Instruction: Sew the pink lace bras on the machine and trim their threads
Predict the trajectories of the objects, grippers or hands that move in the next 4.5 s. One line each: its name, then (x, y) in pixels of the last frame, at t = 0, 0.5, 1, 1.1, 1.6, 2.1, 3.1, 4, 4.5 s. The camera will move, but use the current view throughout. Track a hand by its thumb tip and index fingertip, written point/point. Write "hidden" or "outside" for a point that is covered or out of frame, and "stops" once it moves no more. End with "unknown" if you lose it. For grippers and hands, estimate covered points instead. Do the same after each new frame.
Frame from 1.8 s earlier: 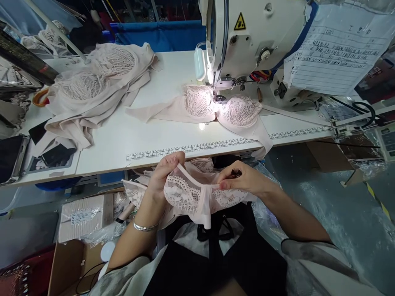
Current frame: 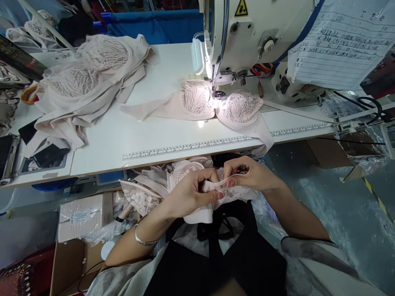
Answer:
pink lace bra: (209, 206) (208, 201) (231, 180) (226, 183) (219, 184) (217, 180) (226, 181) (228, 182) (229, 183)
black thread snips: (241, 170) (238, 177) (339, 169) (314, 170) (249, 171) (278, 170) (286, 162) (290, 157) (290, 158)
left hand: (230, 195)/(211, 193) (222, 180)/(215, 178) (219, 168)/(227, 167) (230, 169)/(234, 162) (221, 165)/(222, 165) (207, 156)/(207, 154) (238, 171)/(239, 156) (253, 164)/(241, 173) (252, 163)/(239, 168)
right hand: (223, 185)/(227, 186) (222, 196)/(225, 199) (283, 164)/(269, 164) (249, 168)/(238, 170) (234, 166)/(233, 170) (259, 171)/(263, 175) (259, 164)/(264, 169) (269, 159)/(271, 162) (268, 157)/(281, 161)

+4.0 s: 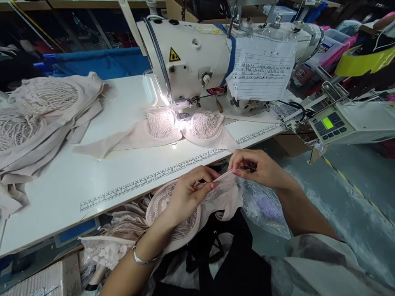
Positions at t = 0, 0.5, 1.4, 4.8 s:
pink lace bra: (201, 206) (202, 207) (203, 207) (171, 198)
black thread snips: (248, 166) (248, 166) (228, 169) (200, 128)
left hand: (219, 181)/(212, 192) (219, 179)/(208, 187) (228, 176)/(227, 173) (170, 132)/(178, 130)
right hand: (231, 173)/(236, 174) (231, 170)/(243, 171) (225, 170)/(224, 167) (200, 127)/(184, 124)

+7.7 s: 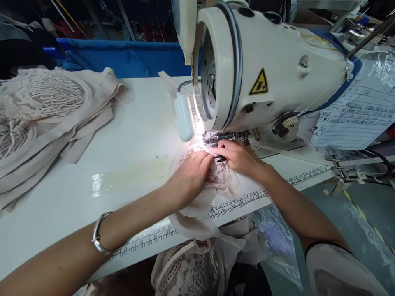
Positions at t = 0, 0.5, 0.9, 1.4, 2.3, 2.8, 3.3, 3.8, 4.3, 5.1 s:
pink lace bra: (201, 152) (190, 153) (190, 151) (190, 151) (184, 149) (180, 144) (177, 140) (174, 135) (171, 130) (166, 124)
black thread snips: hidden (226, 164) (227, 158) (230, 155) (226, 164) (228, 166) (228, 167) (229, 166) (230, 163) (226, 160)
left hand: (204, 163)/(212, 158) (203, 161)/(208, 164) (202, 159)/(204, 161) (202, 163)/(206, 164) (203, 158)/(203, 157) (200, 158)/(207, 159) (199, 157)/(202, 157) (203, 167)/(215, 164) (201, 158)/(209, 155) (191, 151)/(203, 151)

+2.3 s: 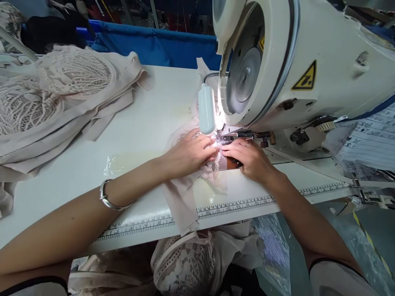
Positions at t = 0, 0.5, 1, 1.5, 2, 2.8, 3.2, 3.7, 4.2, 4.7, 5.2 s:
pink lace bra: (201, 141) (197, 136) (194, 132) (191, 127) (189, 122) (185, 115) (180, 110) (186, 106) stops
pink lace bra: (57, 95) (57, 95) (57, 95) (57, 95) (57, 95) (57, 95) (57, 95) (35, 99) (179, 233) (208, 203) (208, 201)
black thread snips: (238, 164) (238, 166) (239, 167) (239, 167) (241, 163) (238, 160) (236, 159) (242, 178) (257, 280) (239, 190) (221, 193)
left hand: (215, 154)/(214, 154) (212, 154)/(218, 156) (211, 153)/(213, 153) (214, 163)/(225, 162) (213, 154)/(221, 152) (203, 145)/(215, 147) (196, 134)/(202, 131) (18, 126)/(21, 129) (106, 168)/(124, 143) (205, 238)/(207, 220) (209, 207)/(192, 227)
right hand: (235, 153)/(220, 155) (233, 155)/(221, 158) (232, 155)/(222, 159) (228, 158)/(223, 161) (238, 154)/(226, 160) (241, 151)/(228, 158) (242, 153)/(228, 160) (252, 179)/(230, 179) (220, 292)/outside (220, 188)/(224, 189) (201, 198)/(216, 202)

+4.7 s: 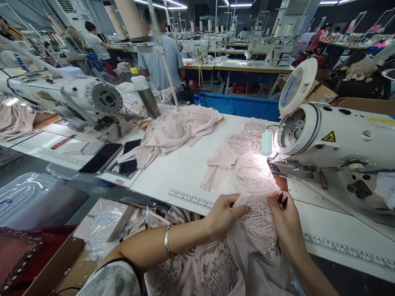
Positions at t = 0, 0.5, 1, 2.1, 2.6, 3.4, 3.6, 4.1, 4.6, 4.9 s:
pink lace bra: (256, 201) (254, 203) (258, 206) (274, 211) (276, 211) (277, 210) (278, 210) (277, 205) (269, 193) (267, 195)
black thread snips: (283, 201) (266, 201) (270, 200) (276, 179) (270, 183) (266, 185) (266, 184) (273, 188) (265, 178) (279, 199)
left hand: (258, 209)/(254, 212) (255, 205)/(240, 216) unknown
right hand: (268, 192)/(268, 202) (250, 198)/(260, 210) (253, 197)/(261, 207) (273, 178)/(275, 178) (273, 181)/(271, 181) (270, 180)/(265, 173) (270, 179)/(265, 173) (276, 182)/(267, 176) (272, 175)/(266, 179) (274, 192)/(278, 198)

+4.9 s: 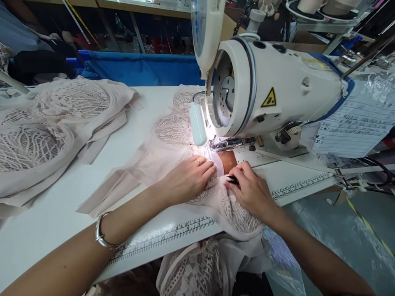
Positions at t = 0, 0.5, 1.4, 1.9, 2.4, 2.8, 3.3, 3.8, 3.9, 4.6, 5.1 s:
pink lace bra: (177, 119) (177, 119) (177, 119) (177, 119) (177, 119) (177, 119) (177, 119) (170, 113) (124, 100) (87, 114) (139, 270)
pink lace bra: (219, 189) (221, 184) (219, 172) (223, 170) (222, 173) (224, 169) (220, 163) stops
black thread snips: (233, 180) (233, 176) (228, 166) (233, 163) (239, 176) (234, 168) (231, 161) (224, 195) (210, 200) (164, 137) (193, 213)
left hand: (210, 177)/(213, 173) (217, 177)/(217, 174) (217, 181)/(213, 166) (216, 177)/(216, 164) (216, 175)/(215, 164) (214, 173)/(215, 161) (211, 167)/(213, 158) (170, 99)/(165, 99) (37, 44)/(120, 59) unknown
right hand: (226, 175)/(231, 178) (233, 173)/(218, 161) (231, 160)/(215, 156) (233, 156)/(223, 153) (239, 163)/(221, 165) (235, 158)/(217, 159) (233, 155)/(223, 151) (222, 187)/(217, 190) (199, 195)/(200, 206) (164, 120)/(164, 133) (178, 218)/(189, 219)

